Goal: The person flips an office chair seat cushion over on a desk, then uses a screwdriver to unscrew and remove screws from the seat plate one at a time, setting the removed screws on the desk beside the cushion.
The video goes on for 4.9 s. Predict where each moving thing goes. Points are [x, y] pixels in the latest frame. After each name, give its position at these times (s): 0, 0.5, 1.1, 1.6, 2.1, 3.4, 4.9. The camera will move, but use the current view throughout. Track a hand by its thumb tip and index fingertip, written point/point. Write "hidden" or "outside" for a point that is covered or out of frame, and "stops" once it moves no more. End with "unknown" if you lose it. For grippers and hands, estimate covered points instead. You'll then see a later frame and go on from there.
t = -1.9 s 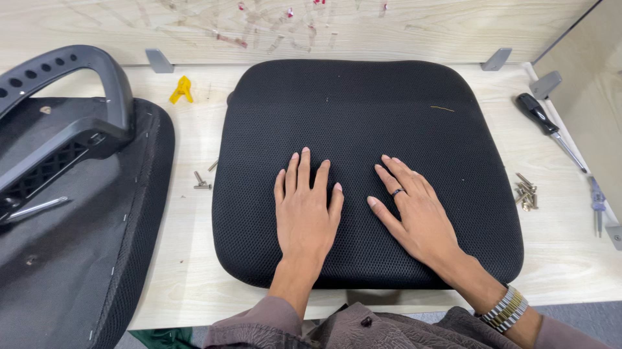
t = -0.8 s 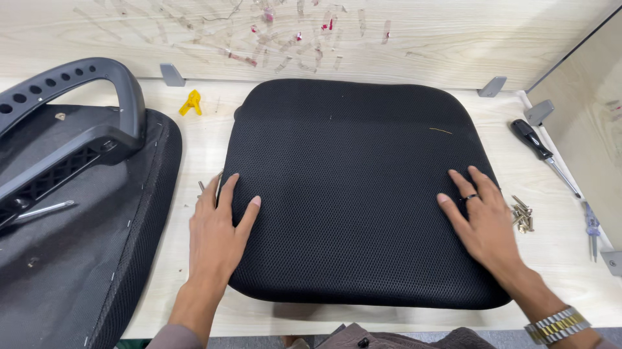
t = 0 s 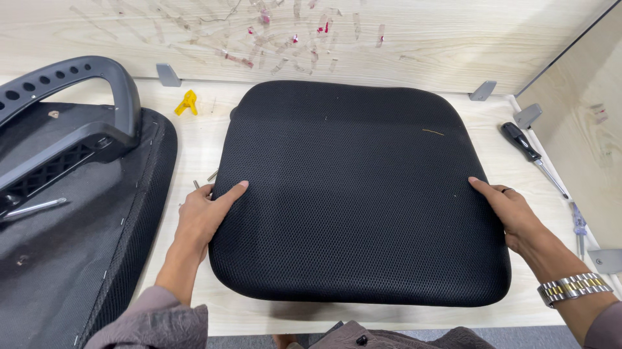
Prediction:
black seat cushion: [356, 190] [364, 192] [372, 193] [382, 177] [398, 141] [348, 173] [339, 165]
left hand: [243, 189]/[224, 194] [228, 168]/[213, 186] [199, 183]/[201, 158] [240, 195]/[208, 136] [212, 147]/[195, 107] [217, 54]/[152, 16] [342, 164]/[324, 138]
right hand: [474, 180]/[479, 195] [507, 168]/[506, 180] [522, 188]/[509, 173] [533, 202]/[534, 155] [568, 161]/[566, 132] [520, 63]/[511, 90] [370, 158]/[384, 131]

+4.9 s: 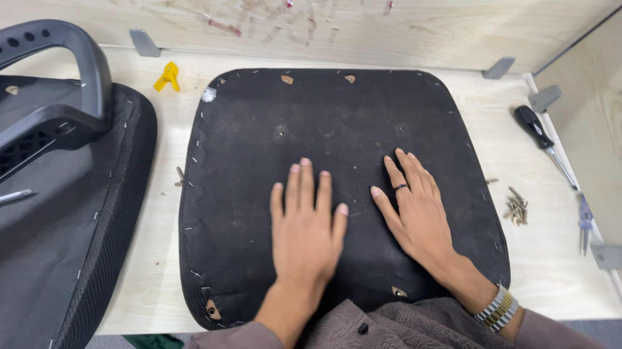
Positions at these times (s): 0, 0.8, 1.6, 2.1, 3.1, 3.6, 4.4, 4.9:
black-handled screwdriver: [545, 144] [545, 144] [545, 144] [563, 153] [502, 195] [507, 210] [514, 224] [514, 224]
silver screw: [492, 180] [492, 180] [492, 180] [492, 180] [492, 180] [492, 180] [492, 182] [494, 195]
left hand: [342, 205]/[321, 171] [408, 327]/[424, 239] [469, 233]/[450, 199] [473, 221]/[456, 190] [472, 217]/[457, 187] [472, 219]/[455, 188] [488, 247]/[474, 209] [461, 338]/[473, 250]
right hand: [374, 192]/[391, 158] [482, 218]/[510, 204] [514, 199]/[519, 190] [552, 163]/[559, 145] [494, 197]/[490, 189] [498, 211]/[491, 201] [504, 191]/[501, 182] [502, 207]/[495, 198]

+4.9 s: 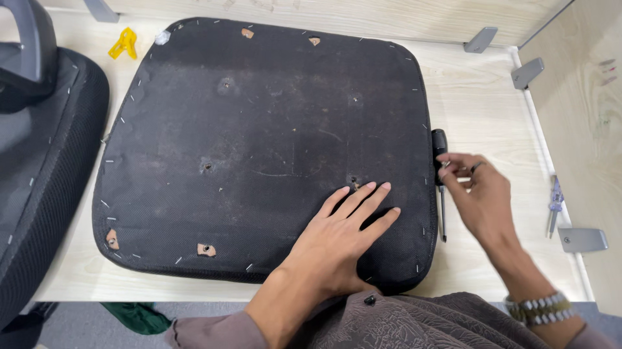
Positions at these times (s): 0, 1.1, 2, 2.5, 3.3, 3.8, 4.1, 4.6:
black seat cushion: [272, 150] [273, 144] [260, 153] stops
black-handled screwdriver: [441, 181] [441, 181] [441, 181] [441, 181] [435, 194] [443, 161] [437, 135] [416, 162]
silver screw: [446, 165] [397, 204] [365, 166] [353, 170] stops
left hand: [374, 298]/[396, 210] [341, 192]/[338, 164] [355, 195]/[349, 164] [356, 186]/[350, 159] [360, 177]/[352, 169] [355, 175]/[350, 169] [354, 175]/[351, 164] [355, 183]/[351, 167]
right hand: [445, 174]/[440, 164] [404, 196]/[412, 196] [372, 166]/[374, 158] [360, 172]/[359, 157] [438, 219]/[438, 218] [445, 151]/[442, 167] [401, 148]/[395, 151] [373, 166]/[368, 163]

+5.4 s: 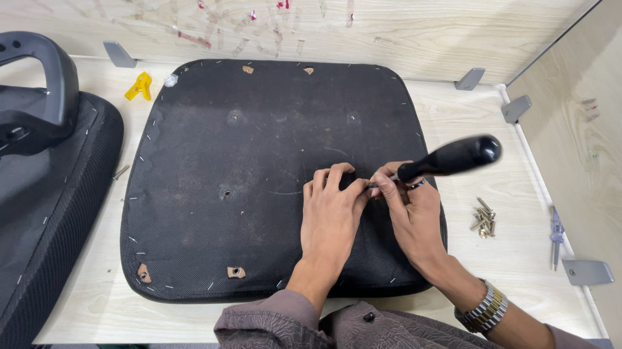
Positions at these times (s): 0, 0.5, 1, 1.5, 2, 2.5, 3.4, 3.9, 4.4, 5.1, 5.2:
black-handled screwdriver: [416, 170] [397, 155] [409, 146] [414, 146] [413, 150] [408, 145] [411, 136] [401, 139] [404, 151] stops
right hand: [379, 178]/[375, 180] [370, 172]/[366, 175] [371, 173]/[368, 174] [373, 171]/[372, 172] [376, 170]/[373, 169] [371, 172]/[370, 171] [376, 174]/[373, 174] [371, 176]/[376, 177] [371, 174]/[367, 168] [369, 176]/[374, 173] [371, 171]/[371, 164]

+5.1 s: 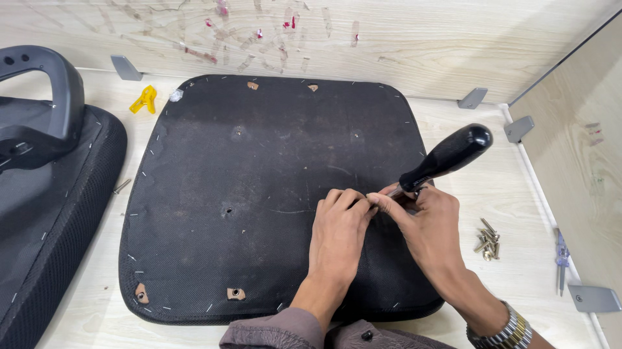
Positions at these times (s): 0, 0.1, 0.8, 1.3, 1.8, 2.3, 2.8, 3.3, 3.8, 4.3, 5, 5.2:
black-handled screwdriver: [416, 177] [418, 179] [403, 169] [405, 187] [414, 184] [417, 185] [421, 179] [415, 165] [409, 179] [408, 177] [408, 188] [412, 182]

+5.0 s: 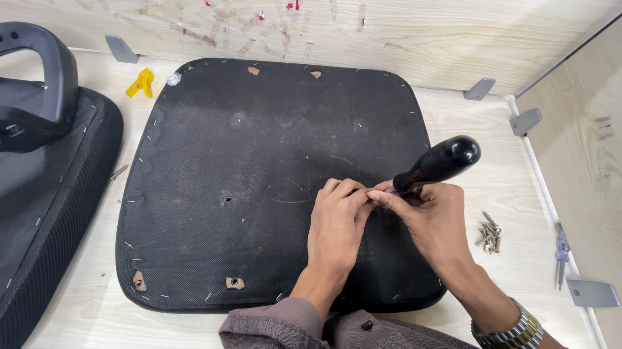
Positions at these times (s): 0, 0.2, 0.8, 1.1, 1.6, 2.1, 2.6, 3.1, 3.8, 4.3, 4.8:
black-handled screwdriver: [411, 179] [416, 173] [413, 169] [408, 158] [418, 171] [424, 177] [429, 170] [418, 162] [405, 175] [416, 164] [415, 163]
right hand: [377, 197]/[379, 191] [376, 191]/[379, 191] [378, 193]/[384, 192] [381, 186]/[376, 179] [378, 193]/[383, 193] [383, 194]/[381, 189] [387, 193]/[381, 180] [381, 190]/[387, 188] [374, 197]/[380, 199] [382, 189]/[384, 188] [385, 185]/[380, 182]

